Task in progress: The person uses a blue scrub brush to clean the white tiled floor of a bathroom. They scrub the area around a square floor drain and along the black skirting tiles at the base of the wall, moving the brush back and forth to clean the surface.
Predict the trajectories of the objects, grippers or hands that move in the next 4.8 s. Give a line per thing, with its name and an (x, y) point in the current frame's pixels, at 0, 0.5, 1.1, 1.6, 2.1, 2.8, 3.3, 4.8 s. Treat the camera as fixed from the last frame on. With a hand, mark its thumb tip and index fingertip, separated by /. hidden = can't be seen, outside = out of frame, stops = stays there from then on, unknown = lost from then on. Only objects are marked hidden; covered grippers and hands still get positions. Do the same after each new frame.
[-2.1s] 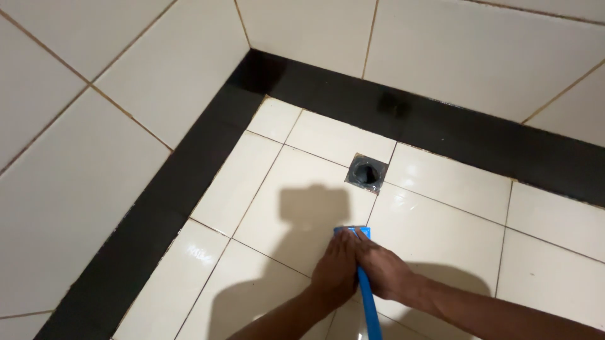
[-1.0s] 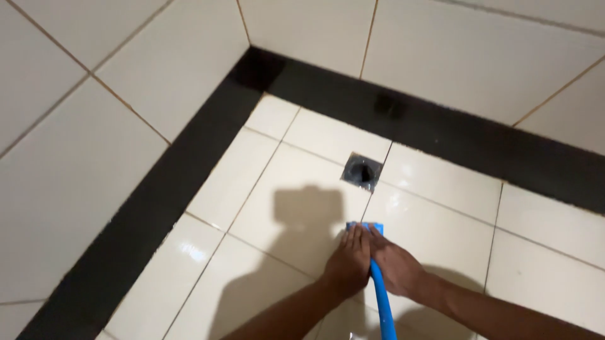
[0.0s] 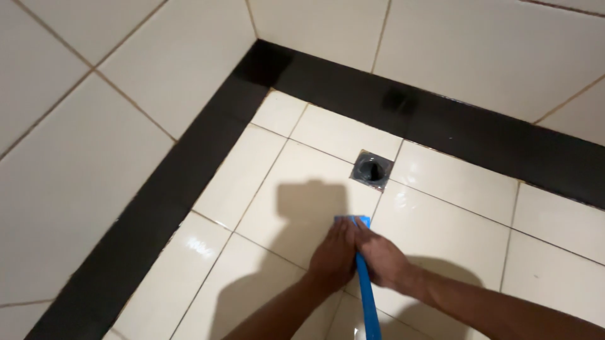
blue scrub brush: (365, 281) (343, 239) (350, 256) (333, 238) (305, 194) (371, 282) (366, 241) (409, 216)
left hand: (354, 255)/(350, 225) (329, 205)/(324, 178) (335, 223)/(329, 196) (318, 205)/(310, 183) (294, 165)/(285, 145) (358, 261)/(351, 229) (356, 207)/(355, 182) (407, 186)/(414, 161)
right hand: (363, 256)/(349, 230) (336, 211)/(325, 187) (336, 222)/(327, 200) (324, 212)/(312, 185) (291, 172)/(285, 161) (364, 262)/(352, 234) (361, 212)/(354, 190) (413, 191)/(407, 171)

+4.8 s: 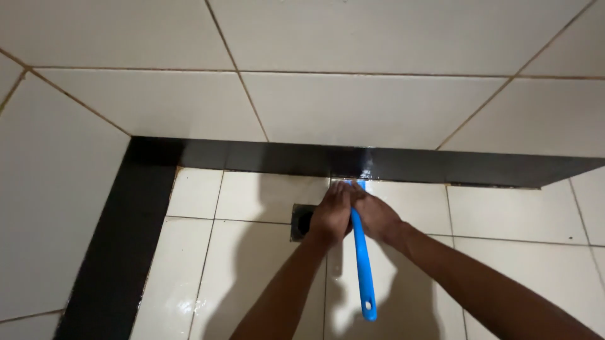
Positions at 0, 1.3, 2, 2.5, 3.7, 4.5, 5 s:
blue scrub brush: (360, 241) (367, 284) (361, 268) (360, 264) (382, 283) (397, 280) (395, 227)
left hand: (349, 210)/(346, 184) (353, 265)/(350, 231) (355, 231)/(354, 210) (351, 234)/(348, 206) (370, 254)/(369, 228) (385, 257)/(386, 229) (381, 192)/(384, 167)
right hand: (355, 213)/(344, 195) (362, 259)/(351, 233) (361, 239)/(350, 219) (362, 238)/(350, 216) (380, 256)/(370, 234) (394, 257)/(386, 237) (389, 194)/(380, 172)

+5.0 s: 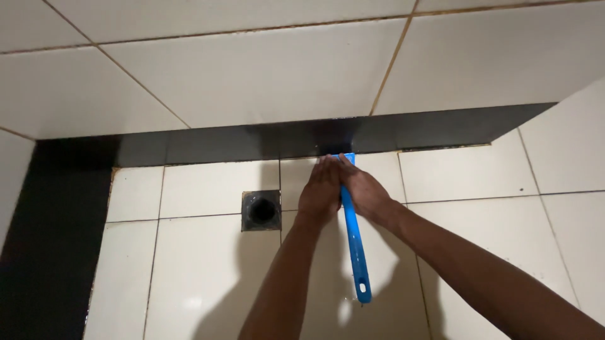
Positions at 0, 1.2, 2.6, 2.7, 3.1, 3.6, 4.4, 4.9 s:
blue scrub brush: (352, 219) (362, 256) (379, 262) (381, 259) (375, 277) (364, 223) (383, 233) (398, 265)
left hand: (335, 184)/(334, 158) (350, 219)/(344, 193) (363, 228)/(357, 200) (363, 226)/(359, 197) (366, 264)/(359, 231) (356, 194)/(352, 158) (367, 200)/(366, 168) (384, 250)/(378, 209)
right hand: (341, 186)/(328, 164) (354, 224)/(341, 198) (373, 230)/(359, 209) (373, 230)/(362, 213) (381, 260)/(362, 231) (356, 194)/(345, 164) (376, 200)/(366, 176) (390, 244)/(377, 213)

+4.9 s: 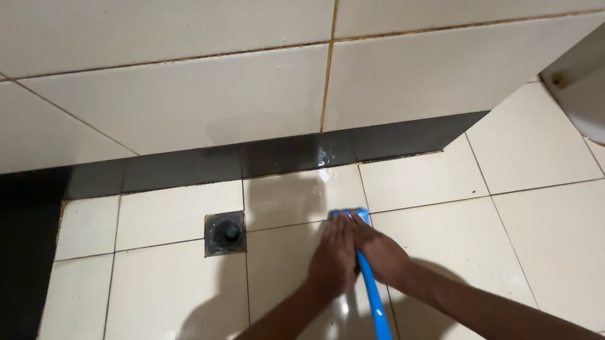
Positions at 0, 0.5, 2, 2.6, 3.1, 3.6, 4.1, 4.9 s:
blue scrub brush: (368, 276) (364, 232) (331, 279) (331, 263) (325, 257) (322, 280) (301, 241) (292, 260)
left hand: (354, 262)/(344, 221) (350, 212)/(344, 171) (321, 263)/(310, 225) (325, 240)/(312, 202) (313, 224)/(301, 195) (312, 258)/(300, 223) (291, 212)/(281, 182) (277, 221)/(274, 197)
right hand: (358, 256)/(344, 226) (353, 202)/(340, 177) (323, 259)/(312, 236) (322, 233)/(313, 216) (316, 223)/(303, 207) (317, 256)/(304, 237) (289, 213)/(276, 191) (287, 225)/(268, 202)

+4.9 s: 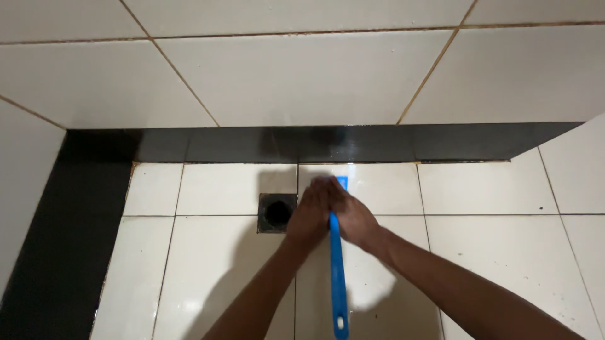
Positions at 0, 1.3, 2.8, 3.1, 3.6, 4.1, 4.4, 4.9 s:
blue scrub brush: (337, 247) (339, 274) (320, 235) (333, 271) (332, 253) (340, 250) (340, 237) (358, 258)
left hand: (325, 207)/(325, 183) (328, 239)/(328, 216) (318, 192)/(319, 175) (323, 242)/(323, 218) (330, 215)/(329, 202) (334, 210)/(331, 194) (335, 196)/(332, 184) (346, 226)/(348, 214)
right hand: (336, 212)/(320, 187) (341, 247)/(329, 228) (317, 203)/(312, 183) (334, 243)/(319, 223) (334, 215)/(338, 204) (342, 211)/(332, 198) (335, 201)/(334, 195) (353, 224)/(352, 219)

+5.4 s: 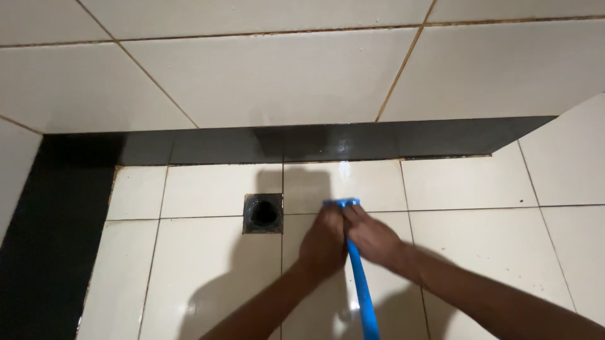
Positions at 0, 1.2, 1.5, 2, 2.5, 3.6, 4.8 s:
blue scrub brush: (357, 268) (379, 231) (388, 261) (398, 220) (428, 263) (440, 235) (475, 253)
left hand: (347, 238)/(349, 218) (362, 213)/(359, 165) (367, 237)/(368, 204) (380, 204)/(381, 169) (398, 256)/(397, 211) (410, 211)/(407, 171) (430, 241)/(436, 191)
right hand: (348, 236)/(348, 237) (373, 195)/(366, 189) (380, 228)/(376, 223) (384, 189)/(382, 180) (410, 236)/(403, 221) (419, 201)/(414, 186) (450, 221)/(444, 208)

